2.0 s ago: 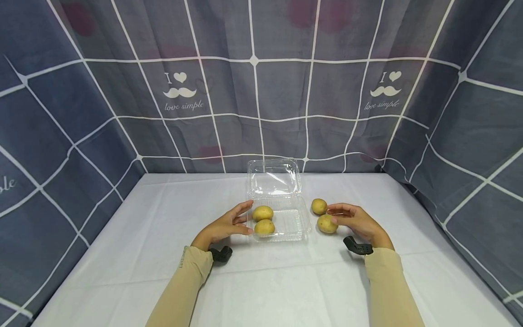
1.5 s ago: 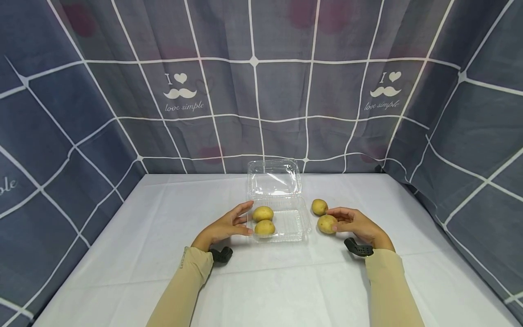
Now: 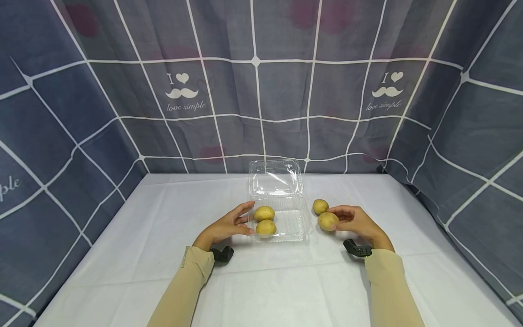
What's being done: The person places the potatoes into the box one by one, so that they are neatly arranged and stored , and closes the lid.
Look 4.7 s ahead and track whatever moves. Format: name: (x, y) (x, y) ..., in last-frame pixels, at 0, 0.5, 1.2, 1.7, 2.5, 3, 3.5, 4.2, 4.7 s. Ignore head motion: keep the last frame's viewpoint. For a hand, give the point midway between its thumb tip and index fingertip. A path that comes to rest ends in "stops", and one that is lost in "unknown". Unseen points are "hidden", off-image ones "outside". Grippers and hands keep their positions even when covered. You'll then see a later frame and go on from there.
oval yellow potato: (328, 222) (325, 216) (315, 212) (307, 212) (298, 214) (290, 217) (289, 220) (288, 224) (287, 226)
right hand: (331, 221) (328, 216) (317, 213) (310, 212) (299, 214) (291, 218) (289, 221) (289, 224) (287, 227)

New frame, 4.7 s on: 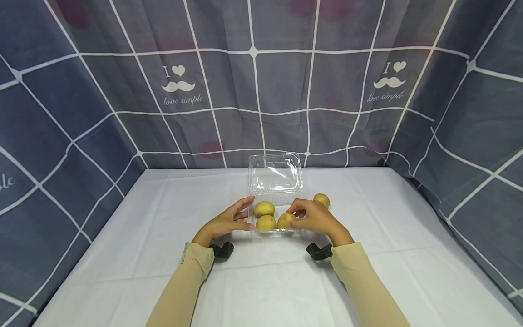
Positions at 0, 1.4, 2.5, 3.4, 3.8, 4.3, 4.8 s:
right hand: (287, 223) (292, 216) (319, 193) (325, 197) (323, 200) stops

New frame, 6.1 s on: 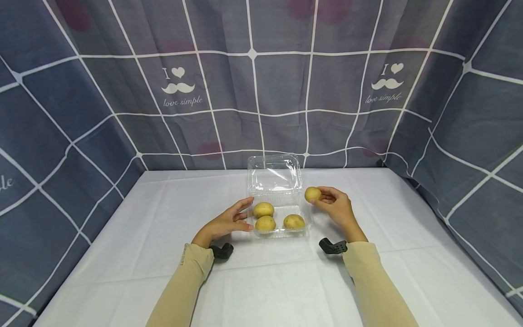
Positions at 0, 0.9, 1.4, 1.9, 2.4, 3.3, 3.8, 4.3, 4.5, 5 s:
small round yellow potato: (313, 194) (301, 197) (296, 200) (290, 200) (287, 203) (282, 209) stops
right hand: (314, 195) (302, 198) (296, 201) (290, 201) (287, 204) (282, 209) (282, 209) (283, 208) (285, 206) (294, 201)

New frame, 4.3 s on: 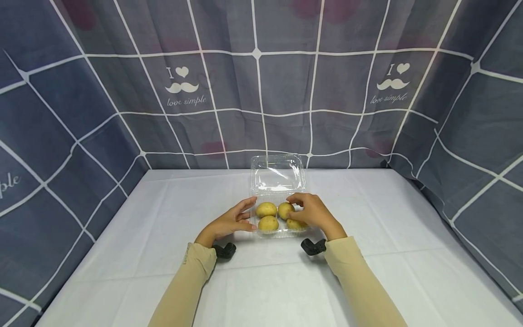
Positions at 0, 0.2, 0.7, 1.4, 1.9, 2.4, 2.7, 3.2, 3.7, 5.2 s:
clear plastic box's hinged lid: (278, 174) (278, 174) (278, 174) (278, 174) (278, 174) (277, 174) (277, 172) (278, 170) (279, 174) (282, 192)
right hand: (286, 209) (288, 207) (297, 201) (307, 191) (307, 187) (304, 185) (304, 185) (307, 187) (308, 191) (314, 198)

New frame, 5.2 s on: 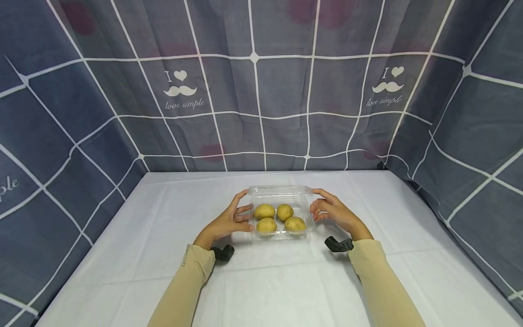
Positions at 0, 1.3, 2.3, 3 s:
clear plastic box's hinged lid: (279, 193) (281, 207) (280, 213) (280, 213)
right hand: (311, 199) (308, 211) stops

